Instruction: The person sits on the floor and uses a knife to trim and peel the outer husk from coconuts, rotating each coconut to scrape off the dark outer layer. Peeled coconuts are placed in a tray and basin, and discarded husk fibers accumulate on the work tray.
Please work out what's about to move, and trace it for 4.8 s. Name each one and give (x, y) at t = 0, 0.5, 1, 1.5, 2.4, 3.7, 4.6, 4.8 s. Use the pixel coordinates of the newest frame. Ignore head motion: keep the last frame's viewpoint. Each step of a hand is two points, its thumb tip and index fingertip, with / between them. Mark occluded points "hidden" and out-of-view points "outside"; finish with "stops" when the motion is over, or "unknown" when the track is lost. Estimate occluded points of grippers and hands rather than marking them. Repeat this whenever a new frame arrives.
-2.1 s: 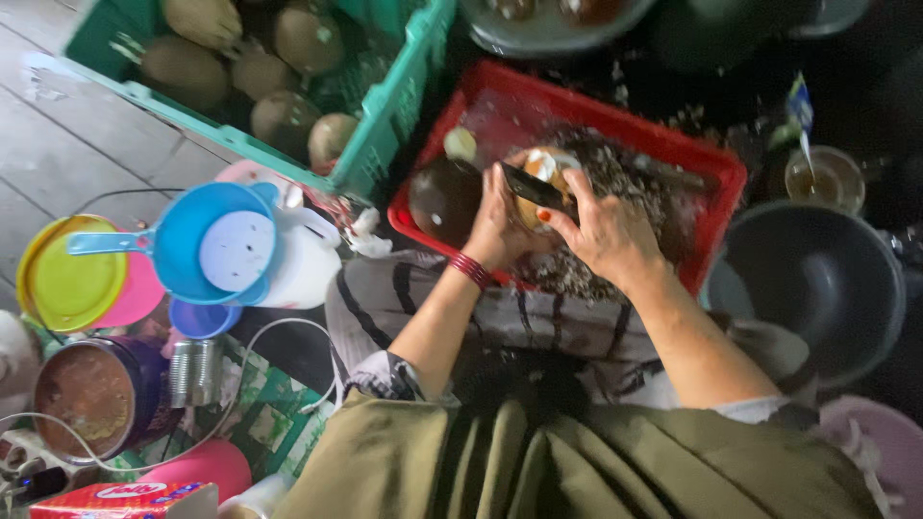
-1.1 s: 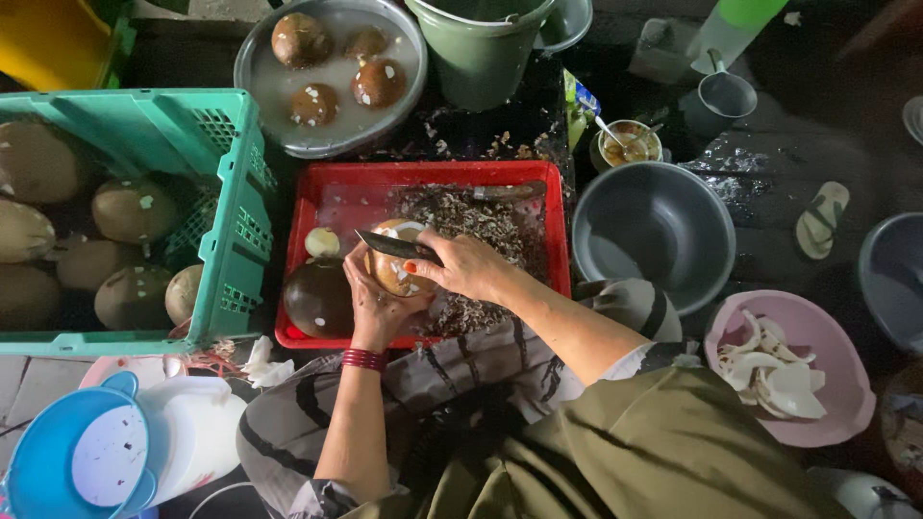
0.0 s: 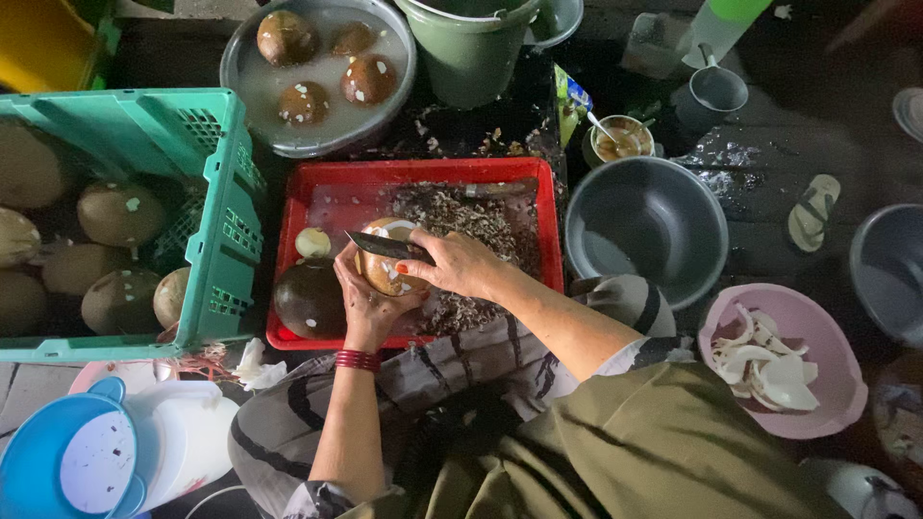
dark-bladed knife: (399, 249) (399, 250) (397, 249) (398, 250) (398, 250) (415, 278) (411, 269) (411, 271)
right hand: (399, 266)/(407, 240) (399, 267)/(410, 240) (399, 267)/(410, 243) (399, 268)/(410, 242) (400, 267)/(409, 240) (423, 297)/(414, 269) (418, 290)/(424, 262) (419, 291)/(425, 262)

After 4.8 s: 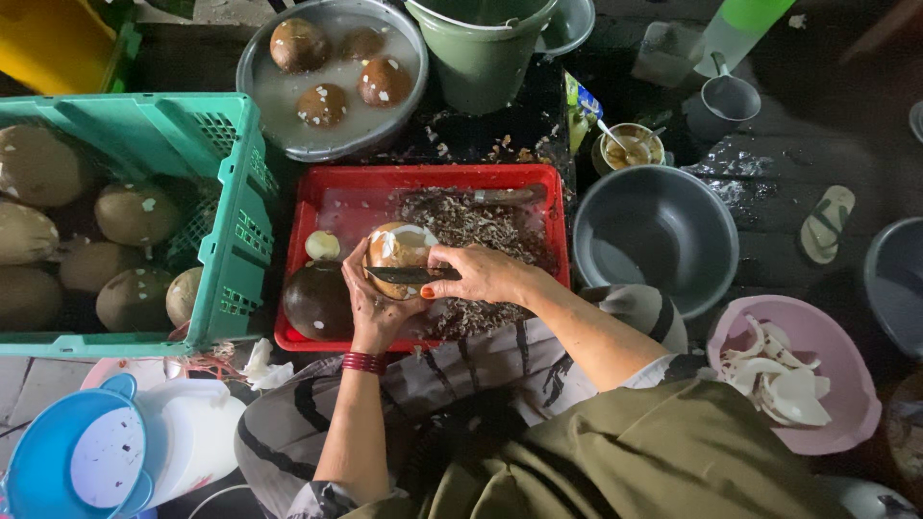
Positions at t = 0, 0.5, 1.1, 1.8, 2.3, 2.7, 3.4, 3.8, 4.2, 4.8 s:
dark-bladed knife: (418, 275) (417, 277) (417, 277) (416, 278) (417, 278) (428, 266) (426, 266) (418, 263) (409, 253) (479, 253)
left hand: (431, 295)/(365, 242) (431, 295)/(364, 242) (434, 295)/(364, 241) (432, 296)/(364, 241) (432, 296)/(364, 242) (429, 285)/(372, 235) (450, 289)/(380, 230) (449, 284)/(375, 229) (456, 283)/(377, 231) (449, 288)/(376, 231)
right hand: (426, 295)/(432, 266) (424, 298)/(428, 265) (425, 298)/(429, 267) (423, 298)/(430, 268) (424, 298)/(431, 266) (435, 280)/(437, 260) (428, 284)/(431, 230) (417, 281)/(431, 230) (413, 269)/(431, 235) (430, 225)/(435, 233)

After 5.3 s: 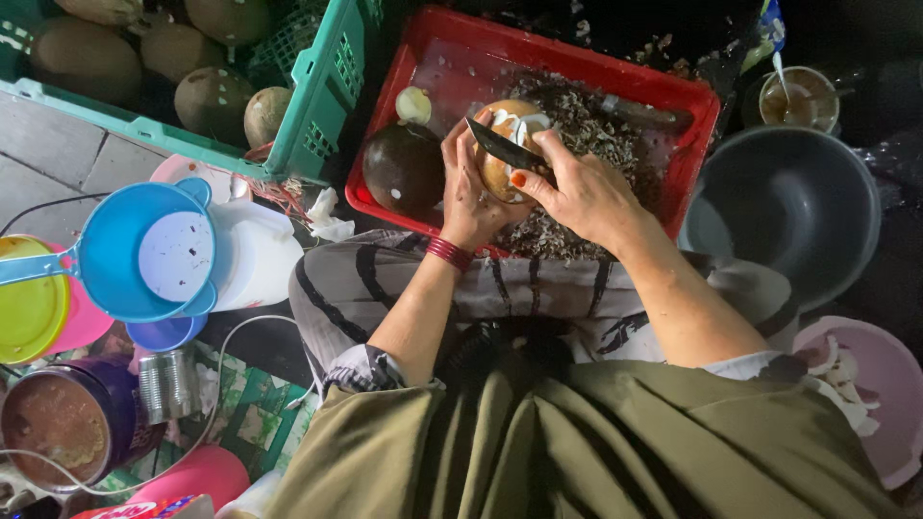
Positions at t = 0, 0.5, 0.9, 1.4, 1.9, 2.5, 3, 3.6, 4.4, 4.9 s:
light brown partly peeled coconut: (512, 147) (499, 154) (493, 146) (492, 146) (494, 148) (494, 150) (496, 149) (510, 151) (515, 149) (506, 144)
dark-bladed knife: (521, 157) (507, 144) (497, 155) (498, 145) (502, 155) (500, 148) (495, 146) (567, 177) (561, 113) (556, 126)
left hand: (536, 200)/(481, 113) (531, 200)/(471, 134) (529, 191)/(462, 131) (521, 178)/(463, 131) (531, 193)/(462, 124) (528, 197)/(465, 129) (520, 187)/(463, 129) (533, 206)/(484, 122) (537, 199)/(469, 114) (528, 189)/(459, 119)
right hand: (513, 176)/(532, 138) (502, 161)/(520, 144) (493, 171)/(517, 143) (487, 162)/(513, 132) (504, 174)/(522, 133) (500, 166)/(516, 139) (490, 163)/(516, 140) (532, 133)/(523, 159) (562, 137)/(568, 83) (559, 126)/(542, 137)

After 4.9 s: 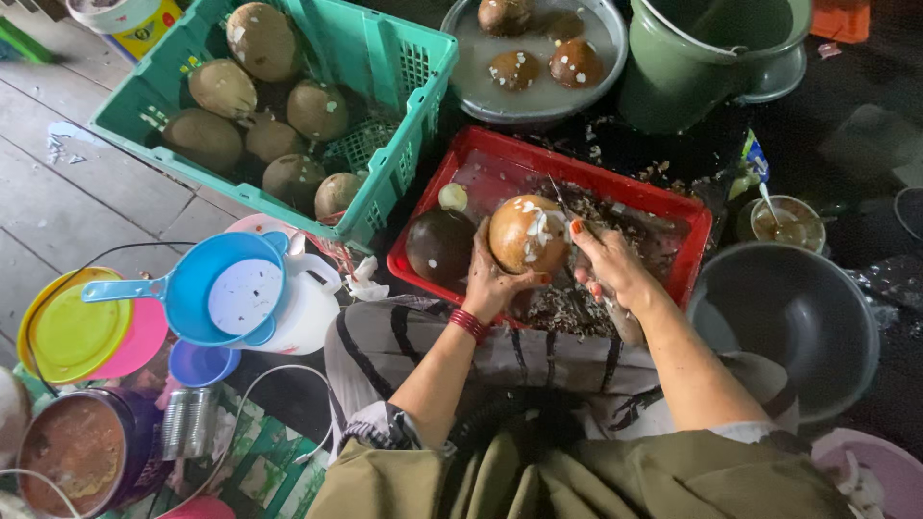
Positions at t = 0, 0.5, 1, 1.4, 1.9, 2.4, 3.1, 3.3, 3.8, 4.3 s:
dark-bladed knife: (573, 223) (572, 240) (576, 221) (569, 235) (559, 228) (560, 221) (565, 220) (565, 221) (594, 224) (540, 259)
left hand: (545, 274)/(489, 211) (538, 274)/(475, 210) (542, 281)/(486, 209) (552, 279)/(496, 212) (548, 287)/(507, 211) (561, 284)/(509, 214) (569, 288)/(512, 217) (568, 291)/(513, 217) (556, 292)/(512, 208) (543, 289)/(514, 208)
right hand: (575, 223)/(560, 232) (572, 227)/(568, 251) (579, 224)/(570, 229) (563, 241)/(561, 219) (559, 237)/(557, 218) (560, 234)/(564, 215) (565, 232)/(567, 216) (564, 230)/(567, 216) (596, 243)/(588, 219) (535, 277)/(568, 214)

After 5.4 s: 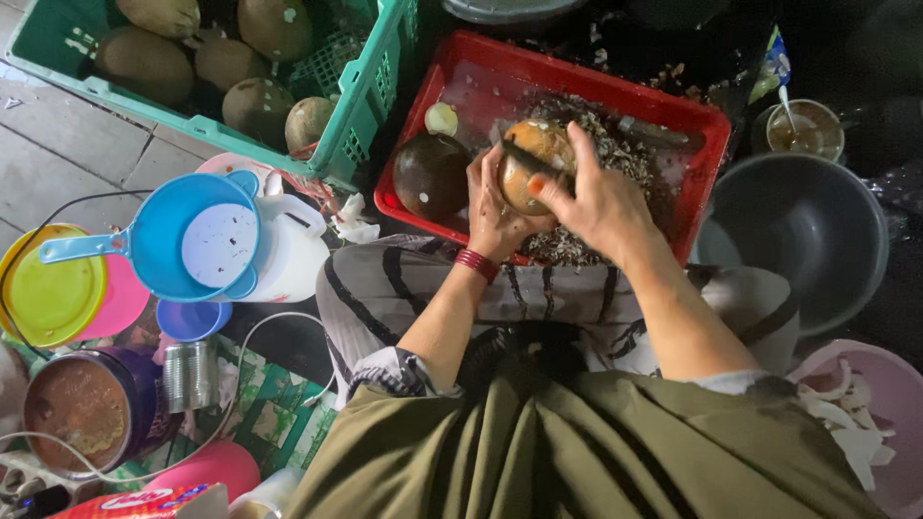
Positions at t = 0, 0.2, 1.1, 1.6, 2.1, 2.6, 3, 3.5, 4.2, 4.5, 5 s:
dark-bladed knife: (545, 170) (538, 176) (550, 153) (550, 157) (551, 157) (551, 162) (590, 127) (535, 186) (530, 180) (543, 134) (537, 195)
left hand: (558, 216)/(505, 140) (561, 212)/(509, 137) (563, 219)/(505, 138) (561, 213)/(515, 127) (560, 215)/(516, 130) (561, 216)/(515, 128) (553, 218)/(520, 122) (545, 216)/(523, 125) (520, 187)/(517, 130) (562, 223)/(511, 136) (552, 228)/(516, 134)
right hand: (539, 177)/(578, 122) (537, 195)/(584, 127) (548, 166)/(573, 130) (543, 173)/(572, 130) (549, 173)/(574, 134) (546, 178)/(574, 132) (588, 149)/(597, 122) (535, 200)/(579, 136) (534, 201)/(583, 142) (540, 148)/(578, 139) (538, 213)/(584, 141)

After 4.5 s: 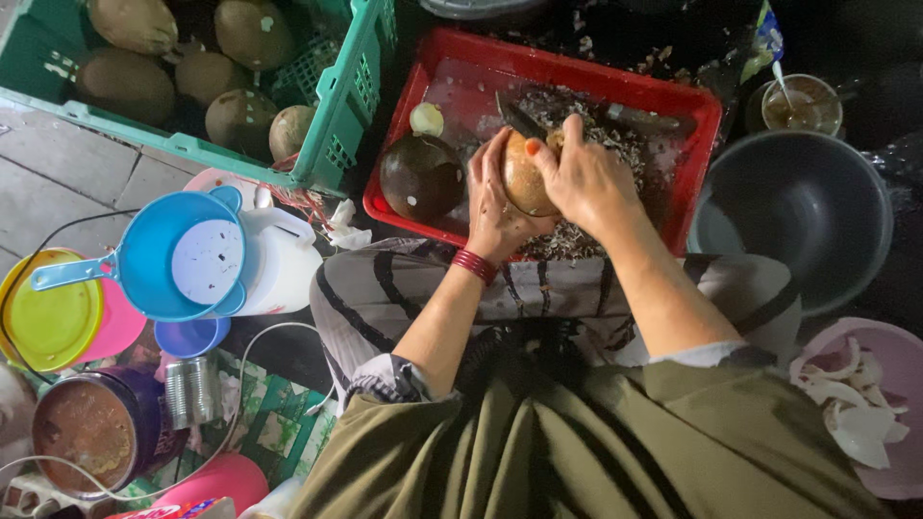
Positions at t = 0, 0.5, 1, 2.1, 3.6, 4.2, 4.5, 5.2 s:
dark-bladed knife: (531, 128) (528, 190) (564, 134) (519, 188) (551, 152) (545, 166) (555, 146) (548, 154)
right hand: (528, 143)/(568, 130) (529, 209)/(573, 133) (563, 139)/(566, 137) (530, 206)/(571, 137) (546, 163)/(577, 112) (543, 183)/(551, 123) (554, 165)/(556, 124) (546, 173)/(557, 118)

